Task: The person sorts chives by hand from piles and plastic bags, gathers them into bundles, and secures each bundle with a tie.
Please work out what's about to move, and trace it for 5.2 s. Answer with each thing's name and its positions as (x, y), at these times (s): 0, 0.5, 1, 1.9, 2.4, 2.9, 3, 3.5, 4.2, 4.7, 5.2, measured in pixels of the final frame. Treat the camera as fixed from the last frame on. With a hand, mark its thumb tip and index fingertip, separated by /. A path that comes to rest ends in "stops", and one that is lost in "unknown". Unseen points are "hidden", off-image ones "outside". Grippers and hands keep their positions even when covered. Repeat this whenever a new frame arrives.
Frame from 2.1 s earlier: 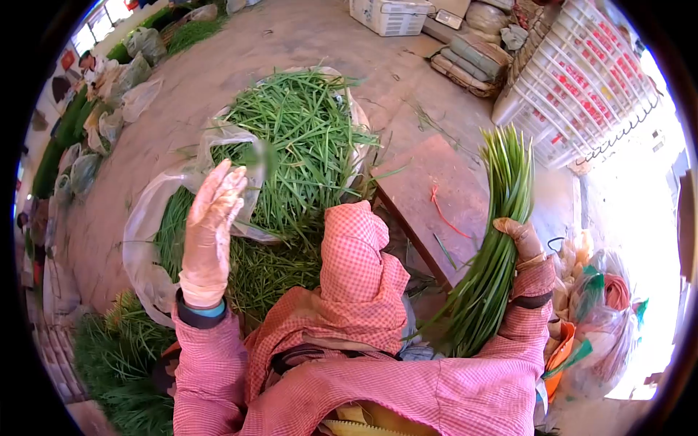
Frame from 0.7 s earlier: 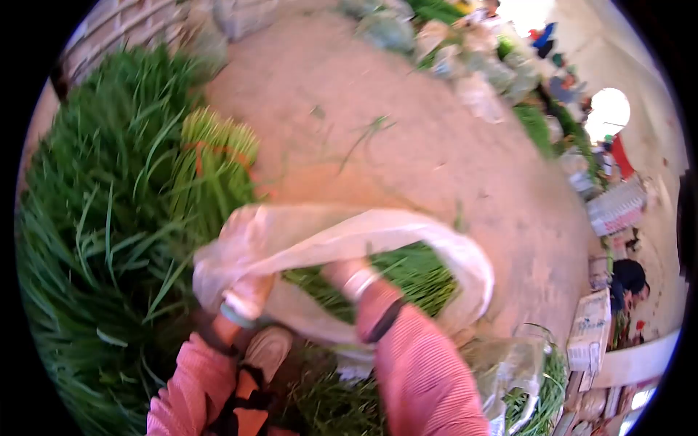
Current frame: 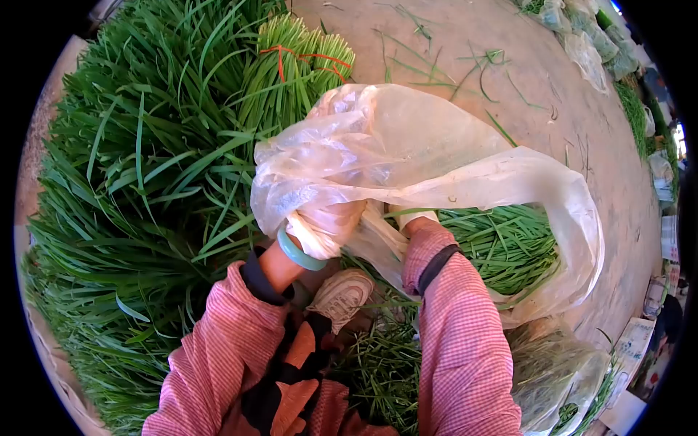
bunch of green chives: hidden (493, 254) (474, 260) (539, 265) (509, 262) (515, 275) (512, 277) (489, 289) (501, 295) (594, 288) hidden
translucent white plastic bag of chives: (431, 207) (433, 218) (439, 216) (441, 218) (441, 218) (441, 218) (441, 218) (441, 218) (454, 224) (480, 248) (480, 248)
left hand: (353, 201)/(362, 176) (354, 208)/(355, 182) (443, 202)/(442, 189) (461, 274)/(464, 236) (479, 277)/(500, 248) (498, 257)/(505, 215) (503, 262)/(518, 224) (458, 243)/(465, 229) (506, 213)/(509, 211) (441, 283)/(461, 251) unknown
right hand: (389, 191)/(393, 175) (478, 263)/(490, 232) (475, 276)/(479, 234) (521, 264)/(539, 241) (491, 271)/(499, 241) (500, 278)/(510, 259) (497, 281)/(507, 258) (481, 295)/(492, 276) (489, 299)/(503, 277) (589, 279)/(605, 263) unknown

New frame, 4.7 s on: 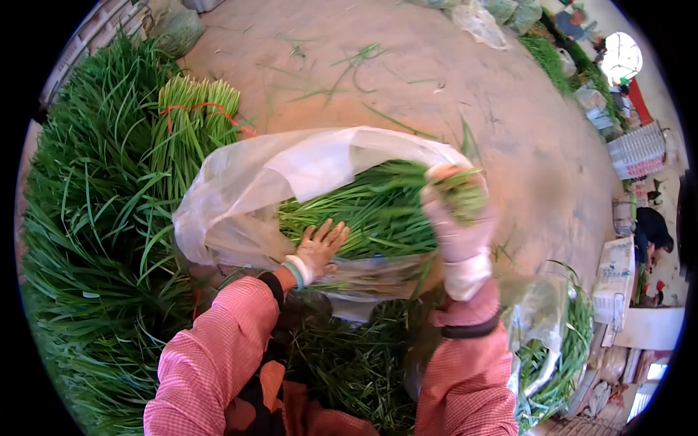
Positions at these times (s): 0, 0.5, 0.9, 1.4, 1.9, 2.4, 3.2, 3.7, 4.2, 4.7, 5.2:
bunch of green chives: (442, 202) outside outside outside outside hidden hidden hidden hidden outside outside
right hand: (430, 194)/(444, 172) outside/(625, 410) outside/(488, 420) outside outside outside outside outside outside outside outside

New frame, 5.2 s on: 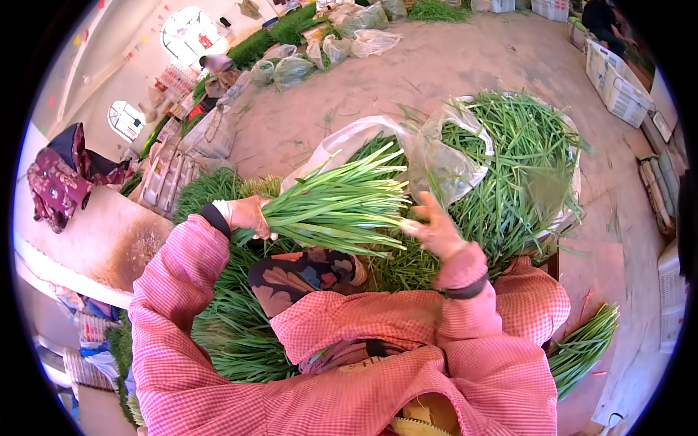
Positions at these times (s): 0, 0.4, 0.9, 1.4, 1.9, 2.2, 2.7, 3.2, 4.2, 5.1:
bunch of green chives: (325, 209) (325, 206) (325, 222) (328, 224) (321, 209) (304, 210) (348, 307) (356, 292) stops
left hand: (269, 239)/(283, 226) (267, 249)/(284, 235) (285, 256)/(301, 238) (284, 257)/(301, 242) (270, 241)/(285, 224) (265, 237)/(274, 205) (321, 324)/(315, 256) (351, 318)/(360, 302) (354, 325)/(357, 306) (350, 328)/(358, 304)
right hand: (402, 224)/(422, 193) (402, 235)/(397, 227) (378, 220)/(381, 198) (432, 240)/(444, 223) (454, 228)/(456, 232) (373, 232)/(347, 240) (374, 241)/(351, 244) (401, 275)/(419, 252) (415, 236)/(413, 247) (423, 195)/(419, 200)

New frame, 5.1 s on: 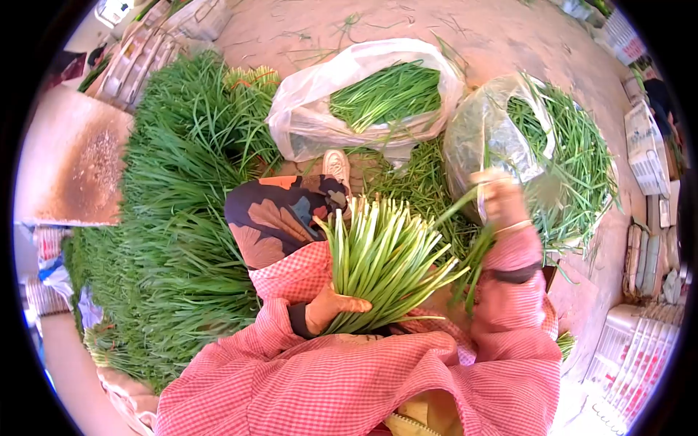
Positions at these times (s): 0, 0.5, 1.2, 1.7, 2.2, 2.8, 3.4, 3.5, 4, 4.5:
bunch of green chives: (376, 267) (366, 274) (366, 271) (390, 279) (432, 267) (552, 418) (521, 367) (528, 366) hidden hidden
left hand: (367, 311)/(378, 279) (359, 294)/(371, 277) (337, 285)/(367, 278) (386, 327)/(415, 291) (435, 298)/(449, 269) (461, 401)/(490, 364) (513, 294)/(523, 260) (489, 240)/(499, 205) (333, 134)/(343, 116) (308, 103)/(309, 102)
right hand: (488, 176)/(478, 176) (406, 269)/(409, 253) (492, 292)/(491, 276) (441, 236)/(423, 203) (415, 295)/(426, 255) (599, 406)/(601, 389) (555, 368)/(556, 370) (547, 375)/(564, 370) (460, 134)/(456, 109) (367, 123)/(354, 122)

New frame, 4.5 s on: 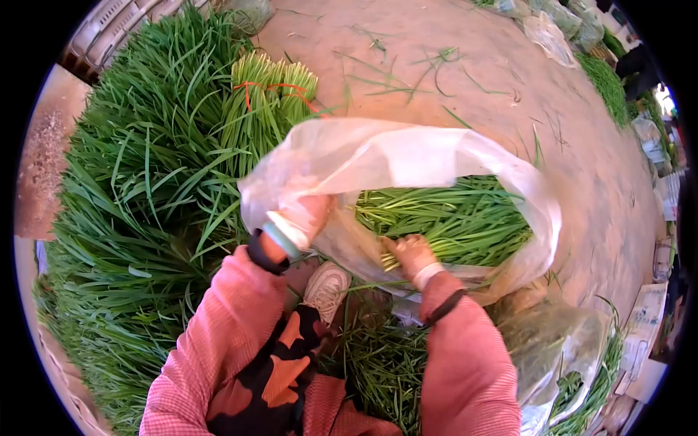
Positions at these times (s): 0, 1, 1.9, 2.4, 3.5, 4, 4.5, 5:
bunch of green chives: hidden (419, 215) (510, 269) (535, 297) hidden (499, 301) (495, 307) (478, 310)
translucent white plastic bag of chives: (404, 205) (390, 205) (439, 186) (450, 214) (436, 234) (449, 223) (458, 230) (440, 231)
left hand: (330, 199)/(333, 193) (343, 252)/(364, 221) (533, 134)/(515, 37) (490, 239)/(501, 211) (407, 221)/(408, 202) (499, 264)/(507, 240) (484, 252)/(490, 225) (488, 282)/(504, 250)
right hand: (402, 253)/(386, 238) (420, 197)/(422, 174) (539, 182)/(537, 171) (564, 217)/(555, 218) (436, 218)/(436, 201) (548, 224)/(553, 220) (546, 256)/(548, 253) (525, 247)/(534, 243)

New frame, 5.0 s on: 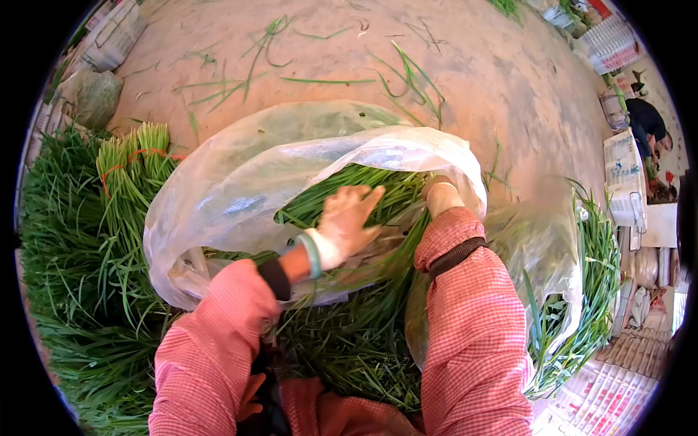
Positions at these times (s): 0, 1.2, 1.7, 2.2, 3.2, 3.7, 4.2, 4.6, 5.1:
bunch of green chives: (401, 256) (379, 263) (374, 274) outside hidden outside outside outside outside
translucent white plastic bag of chives: (316, 198) (297, 208) stops
left hand: (377, 228)/(378, 185) (329, 204)/(368, 161) (417, 239)/(430, 236) outside unknown
right hand: (418, 166)/(430, 155) (385, 238)/(413, 224) (386, 252)/(393, 243) outside unknown

